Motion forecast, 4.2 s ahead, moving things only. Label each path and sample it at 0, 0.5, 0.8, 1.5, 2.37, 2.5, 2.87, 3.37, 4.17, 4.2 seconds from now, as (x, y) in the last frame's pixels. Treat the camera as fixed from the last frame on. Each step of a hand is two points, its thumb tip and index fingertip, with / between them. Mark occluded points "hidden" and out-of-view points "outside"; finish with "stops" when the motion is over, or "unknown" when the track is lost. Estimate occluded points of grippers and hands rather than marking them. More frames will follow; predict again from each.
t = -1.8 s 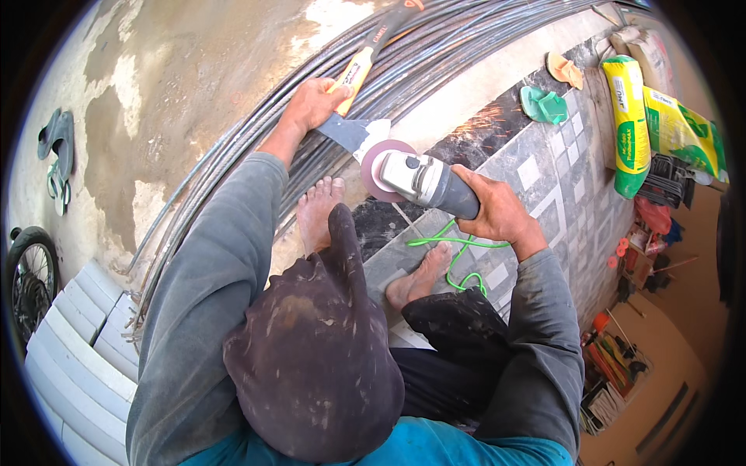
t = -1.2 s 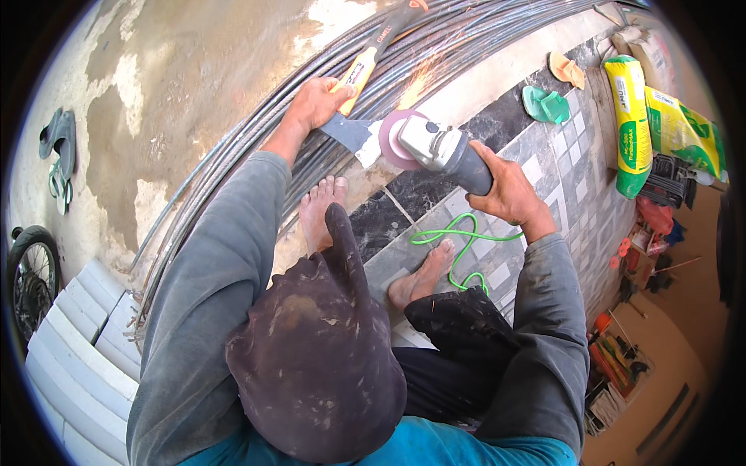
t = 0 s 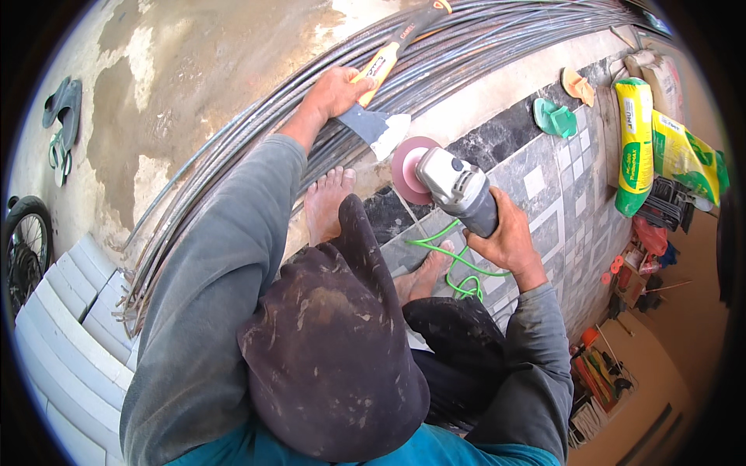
angle grinder with green cord: (451, 186) (433, 166) (442, 157) (443, 160) (435, 176) (430, 178) (434, 169) (442, 160) (436, 166) (438, 159)
right hand: (473, 227)/(486, 184) (460, 212)/(470, 170) (466, 208)/(476, 167) (468, 209)/(477, 166) (471, 210)/(474, 169) (467, 212)/(470, 172) (469, 206)/(471, 166) (474, 201)/(476, 160) (475, 196)/(475, 158) (477, 193)/(476, 155)

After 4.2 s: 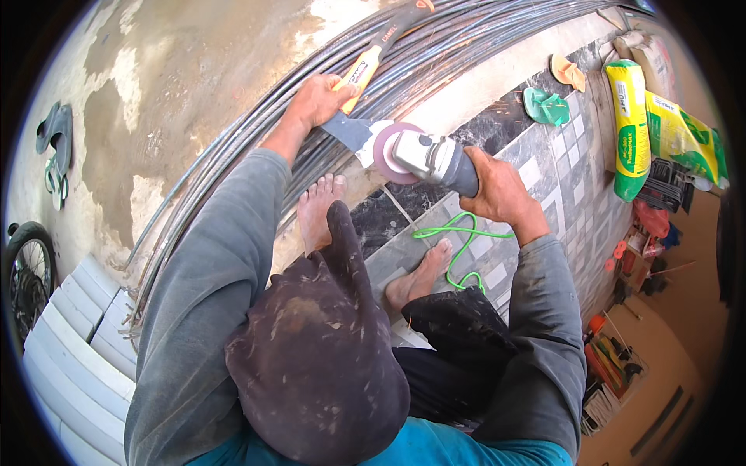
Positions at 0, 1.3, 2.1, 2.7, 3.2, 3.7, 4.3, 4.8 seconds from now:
right hand: (470, 191)/(467, 152) (466, 200)/(468, 160) (462, 205)/(464, 163) (466, 193)/(466, 154) (465, 199)/(463, 159) (466, 191)/(464, 152) stops

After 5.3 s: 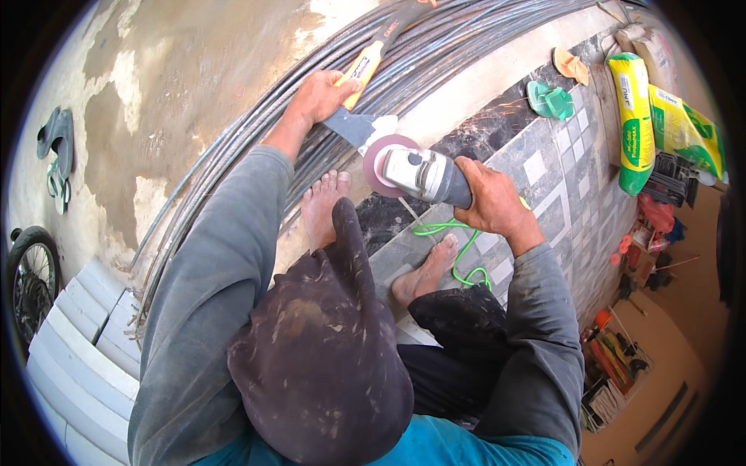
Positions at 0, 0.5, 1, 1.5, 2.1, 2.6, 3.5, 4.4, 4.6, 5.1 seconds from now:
angle grinder with green cord: (421, 175) (441, 149) (425, 170) (418, 174) (415, 188) (419, 176) (430, 155) (422, 164) (429, 151) (455, 147)
right hand: (465, 200)/(461, 159) (474, 191)/(473, 151) (468, 202)/(465, 161) (461, 204)/(459, 161) (457, 221)/(457, 178) (465, 210)/(462, 168) (462, 200)/(465, 157) (464, 197)/(464, 156) (468, 191)/(466, 150) (487, 194)/(491, 150)

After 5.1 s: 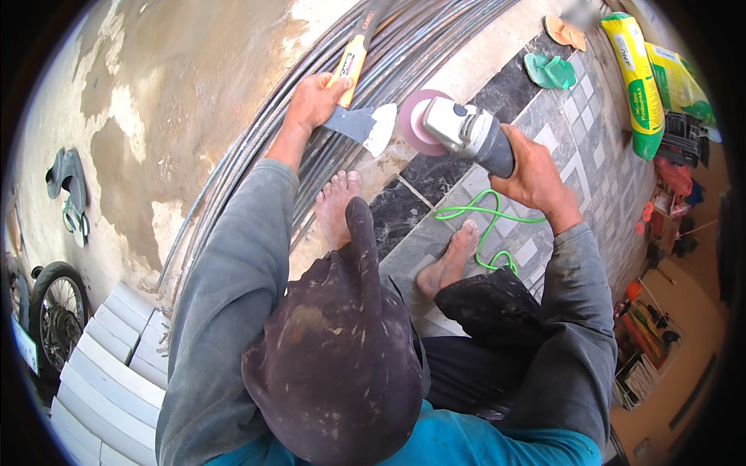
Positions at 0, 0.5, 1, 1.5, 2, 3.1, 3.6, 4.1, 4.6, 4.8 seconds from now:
angle grinder with green cord: (459, 132) (435, 150) (430, 162) (439, 146) (431, 164) (437, 143) (430, 163) (438, 133) (471, 108) (450, 156)
right hand: (498, 175)/(496, 130) (478, 187)/(471, 145) (477, 186)/(469, 145) (483, 181)/(473, 141) (481, 184)/(469, 144) (482, 181)/(471, 140) (481, 180)/(468, 139) (482, 168)/(470, 128) (504, 151)/(500, 111) (493, 187)/(485, 142)

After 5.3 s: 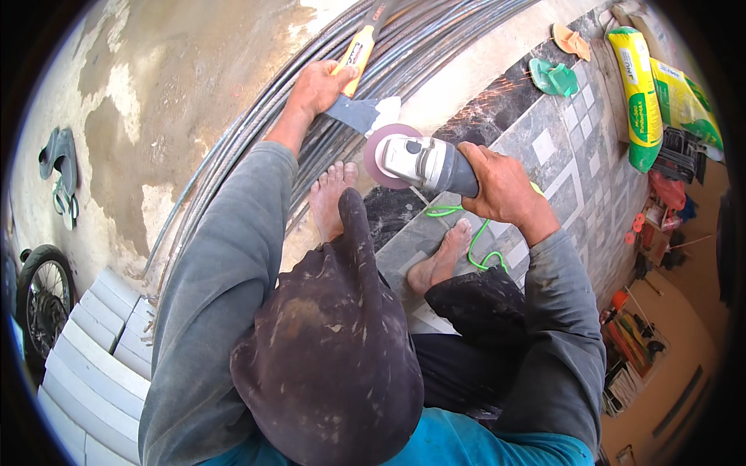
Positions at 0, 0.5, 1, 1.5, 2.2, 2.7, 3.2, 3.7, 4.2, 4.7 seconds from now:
angle grinder with green cord: (422, 163) (435, 139) (426, 159) (432, 149) (434, 132) (426, 149) (455, 111) (442, 158) (427, 158) (440, 140)
left hand: (358, 68)/(344, 78) (359, 68)/(345, 77) (355, 68)/(341, 81) (350, 70)/(340, 80) (345, 69)/(336, 79) (345, 71)/(336, 80) (349, 71)/(340, 81) (342, 65)/(336, 82) (347, 68)/(340, 84) (353, 73)/(340, 85)
right hand: (473, 188)/(465, 147) (477, 179)/(470, 138) (473, 188)/(464, 147) (473, 186)/(469, 147) (473, 172)/(469, 130) (472, 174)/(468, 135) (490, 157)/(492, 120) (487, 198)/(486, 151) (476, 187)/(470, 145) (482, 179)/(476, 136)

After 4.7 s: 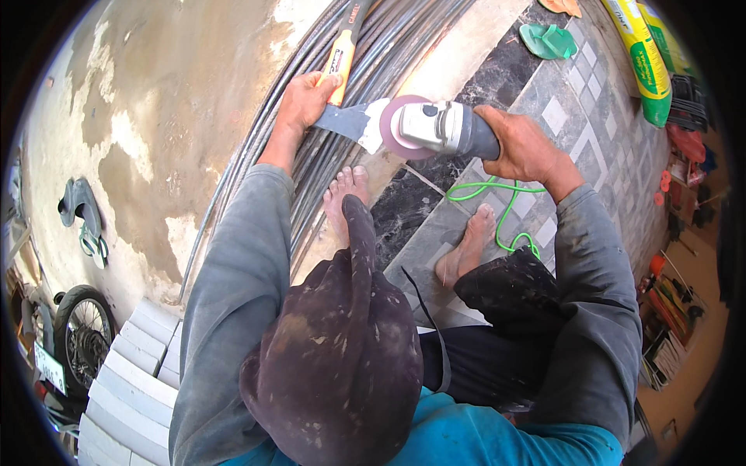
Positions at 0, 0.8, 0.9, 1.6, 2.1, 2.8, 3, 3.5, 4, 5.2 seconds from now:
angle grinder with green cord: (439, 128) (456, 125) (451, 136) (434, 128) (425, 148) (433, 130) (430, 124) (440, 119) (435, 143) (480, 160)
left hand: (339, 78)/(331, 92) (342, 76)/(333, 93) (342, 75)/(333, 92) (345, 73)/(334, 83) (346, 75)/(335, 83) (347, 77)/(335, 85) (347, 76)/(335, 85) (347, 78)/(335, 85) (344, 77)/(333, 88) (348, 75)/(328, 56)
right hand: (490, 161)/(475, 118) (501, 162)/(492, 115) (498, 169)/(488, 121) (484, 165)/(467, 121) (483, 165)/(463, 121) (487, 153)/(468, 113) (482, 154)/(463, 112) (490, 149)/(475, 110) (489, 157)/(473, 117) (513, 197)/(514, 148)

